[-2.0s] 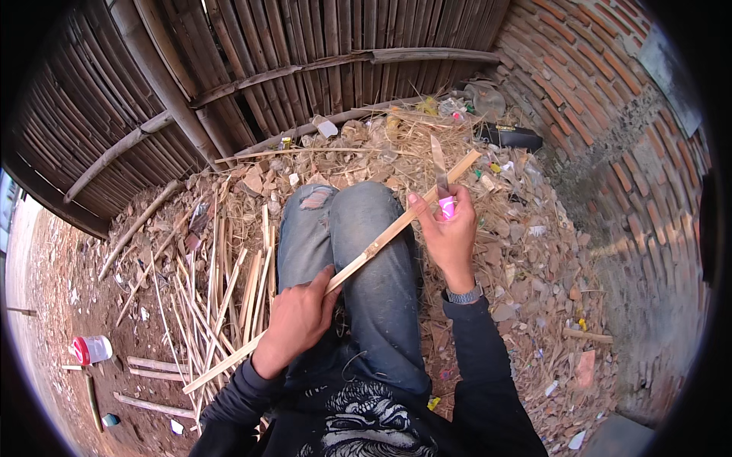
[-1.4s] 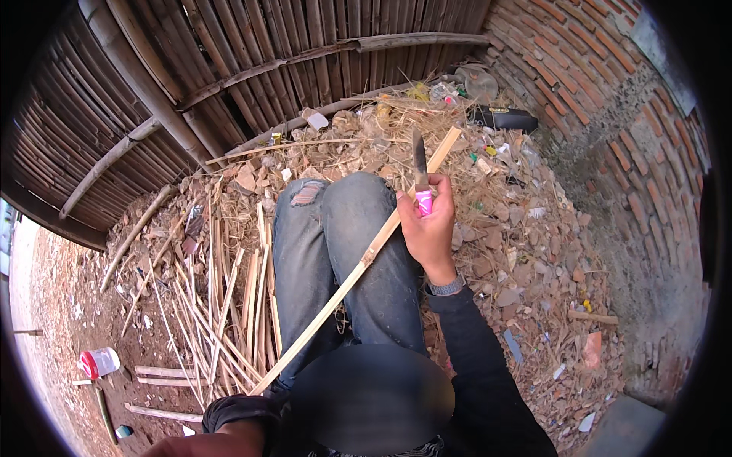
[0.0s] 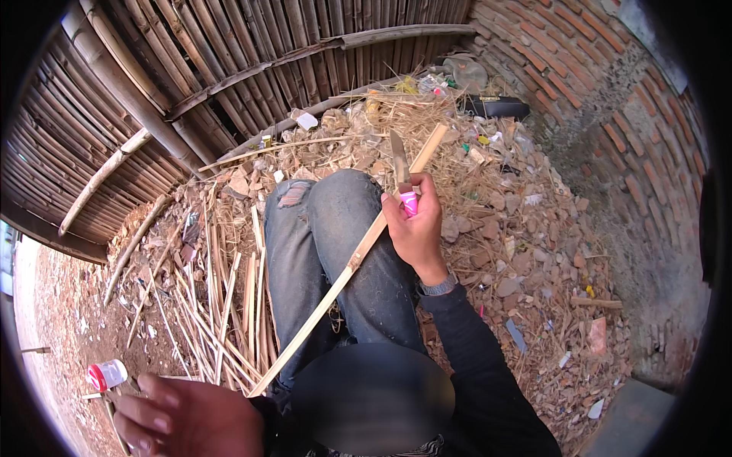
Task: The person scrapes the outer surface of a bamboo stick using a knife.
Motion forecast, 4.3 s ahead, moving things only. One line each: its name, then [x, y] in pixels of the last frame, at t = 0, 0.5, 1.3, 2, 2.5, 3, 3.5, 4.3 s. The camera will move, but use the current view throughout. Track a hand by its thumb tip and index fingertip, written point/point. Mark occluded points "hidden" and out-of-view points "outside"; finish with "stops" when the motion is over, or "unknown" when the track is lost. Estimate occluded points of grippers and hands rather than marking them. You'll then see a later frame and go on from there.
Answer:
knife with pink handle: [404, 179] [427, 183] [407, 202] [401, 204] [409, 185] [388, 186] [410, 148] [412, 158]
left hand: outside/[139, 445] [336, 304]/[343, 296] [345, 290]/[358, 281] [335, 285]/[361, 291] [332, 283]/[360, 290] [325, 287]/[349, 293] [324, 294]/[346, 300] [331, 294]/[348, 298]
right hand: [387, 194]/[402, 186] [425, 191]/[426, 200] [412, 204]/[420, 224] [401, 206]/[414, 227] [413, 184]/[423, 208] [394, 186]/[406, 207] [414, 149]/[430, 173] [410, 169]/[427, 189]

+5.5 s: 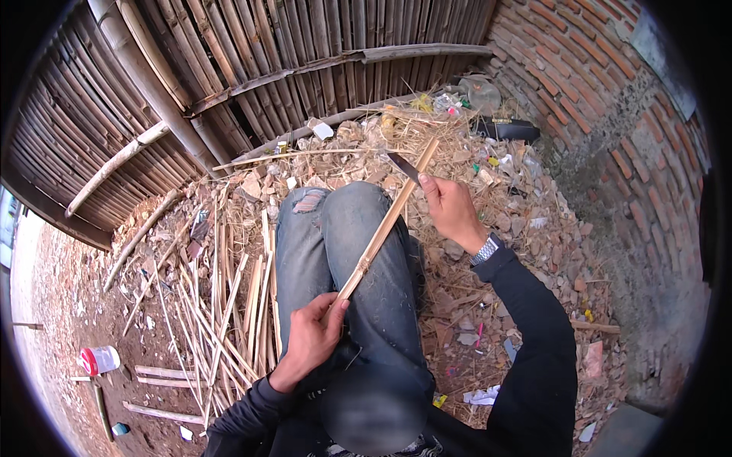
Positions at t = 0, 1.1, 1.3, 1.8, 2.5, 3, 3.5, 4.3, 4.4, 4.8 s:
bamboo strip: [359, 273] [345, 274] [342, 276] [346, 269] [350, 267] [350, 269] [354, 265] [348, 267] [346, 268] [343, 271]
knife with pink handle: [416, 176] [440, 161] [421, 178] [377, 248] [443, 173] [406, 202] [392, 229] [434, 170] [395, 211] [420, 184]
left hand: [344, 303]/[342, 299] [329, 305]/[323, 295] [323, 307]/[317, 296] [331, 297]/[324, 287] [335, 290]/[326, 282] [339, 289]/[332, 281] [340, 289]/[330, 280] [333, 295]/[325, 287] [330, 297]/[323, 287] [328, 299]/[321, 289]
right hand: [427, 167]/[435, 189] [445, 161]/[448, 186] [427, 177]/[434, 200] [387, 249]/[401, 261] [450, 178]/[446, 169] [413, 211]/[410, 189] [401, 239]/[396, 217] [439, 184]/[437, 163] [410, 212]/[405, 189] [429, 194]/[425, 173]

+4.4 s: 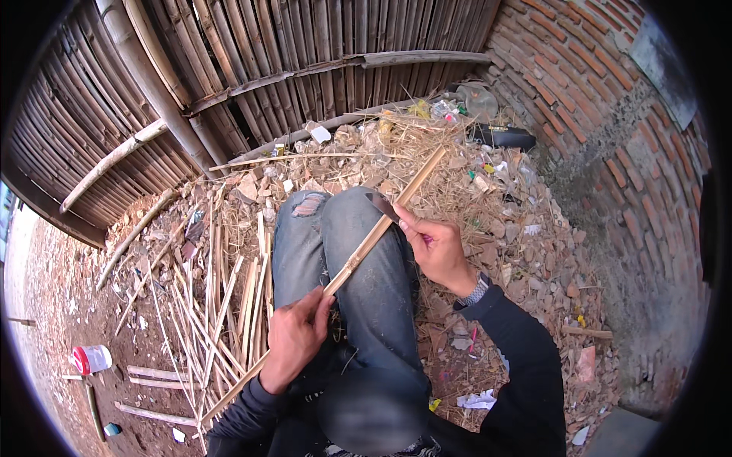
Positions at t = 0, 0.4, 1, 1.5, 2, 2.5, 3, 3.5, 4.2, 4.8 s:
knife with pink handle: [395, 217] [420, 190] [377, 240] [384, 236] [395, 226] [414, 196] [422, 181] [446, 154] [415, 186] [461, 161]
right hand: [409, 218]/[405, 196] [429, 200]/[424, 180] [395, 251]/[379, 231] [410, 257]/[380, 241] [418, 242]/[388, 226] [437, 213]/[411, 192] [446, 197]/[419, 178] [462, 170]/[443, 150] [437, 204]/[410, 188] [453, 164]/[461, 131]

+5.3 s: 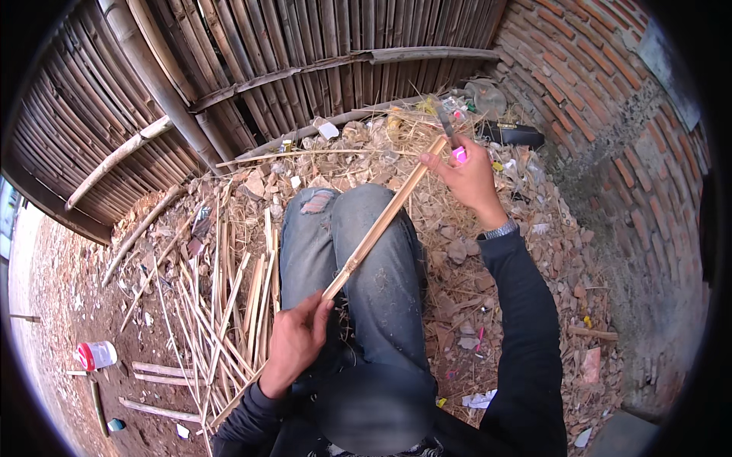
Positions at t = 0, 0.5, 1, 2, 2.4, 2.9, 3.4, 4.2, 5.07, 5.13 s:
bamboo strip: [345, 273] [345, 276] [345, 273] [352, 260] [356, 254] [360, 218] [363, 150] [357, 173] stops
knife with pink handle: [452, 137] [463, 150] [442, 174] [401, 229] [414, 210] [429, 115] [398, 63] [377, 156] [385, 156] [385, 158]
left hand: [328, 306]/[321, 297] [321, 308]/[321, 296] [328, 303]/[325, 290] [334, 288]/[330, 276] [338, 283]/[332, 271] [332, 268]/[327, 253] [361, 166]/[373, 153] [341, 199]/[357, 189] [335, 204]/[355, 202] [336, 202]/[356, 201]
right hand: [423, 159]/[442, 145] [464, 156]/[470, 168] [437, 185]/[442, 196] [406, 232]/[413, 248] [417, 214]/[425, 233] [398, 132]/[406, 133] [402, 73]/[402, 94] [377, 157]/[396, 165] [406, 126]/[423, 149] [395, 140]/[416, 158]

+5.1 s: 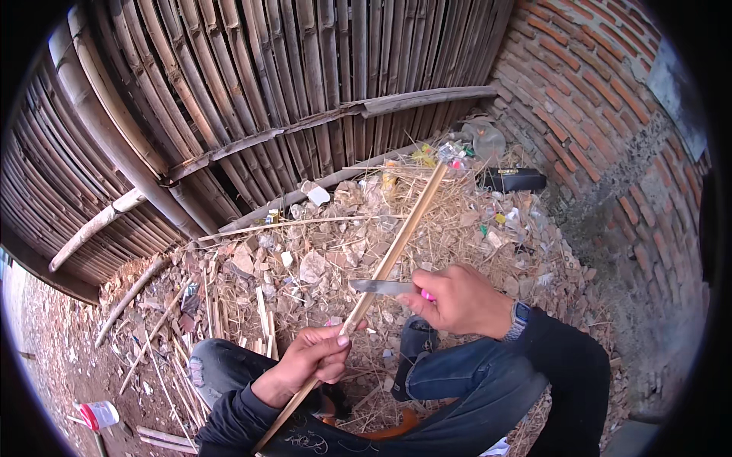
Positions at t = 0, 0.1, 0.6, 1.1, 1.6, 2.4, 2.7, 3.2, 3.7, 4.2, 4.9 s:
knife with pink handle: [400, 289] [399, 289] [413, 227] [484, 186] [405, 282] [457, 216] [462, 219] [465, 205] [426, 234] [386, 273] [412, 217]
left hand: [343, 338]/[363, 328] [344, 337]/[365, 327] [342, 337]/[361, 325] [330, 340]/[350, 327] [343, 343]/[365, 332] [340, 339]/[355, 327] [342, 346]/[356, 326] [348, 355]/[358, 330] [349, 352]/[361, 330] [342, 346]/[356, 326] [346, 341]/[358, 319]
right hand: [427, 255]/[443, 270] [413, 272]/[434, 281] [407, 246]/[427, 250] [479, 187]/[486, 211] [411, 297]/[426, 294] [467, 221]/[468, 239] [461, 223]/[449, 229] [472, 208]/[467, 226] [433, 235]/[443, 251] [395, 271]/[405, 280] [405, 236]/[410, 247]

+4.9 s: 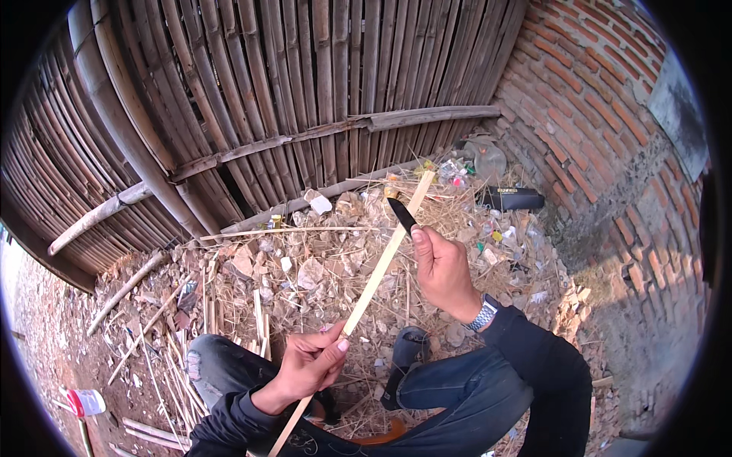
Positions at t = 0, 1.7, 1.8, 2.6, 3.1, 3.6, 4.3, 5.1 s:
bamboo strip: [361, 304] [377, 309] [378, 309] [362, 314] [350, 311] [346, 314] [358, 312] [361, 311]
knife with pink handle: [412, 227] [435, 229] [439, 226] [398, 255] [371, 302] [363, 306] [492, 195] [406, 251]
left hand: [342, 342]/[354, 322] [354, 360]/[366, 335] [355, 361]/[368, 337] [349, 347]/[358, 322] [334, 340]/[349, 319] [330, 335]/[345, 313] [335, 345]/[355, 331] [338, 344]/[359, 332]
right hand: [404, 245]/[408, 256] [411, 253]/[422, 262] [414, 249]/[424, 259] [417, 266]/[417, 265] [372, 313]/[397, 310] [375, 296]/[404, 288] [487, 195]/[496, 217] [415, 257]/[422, 262]

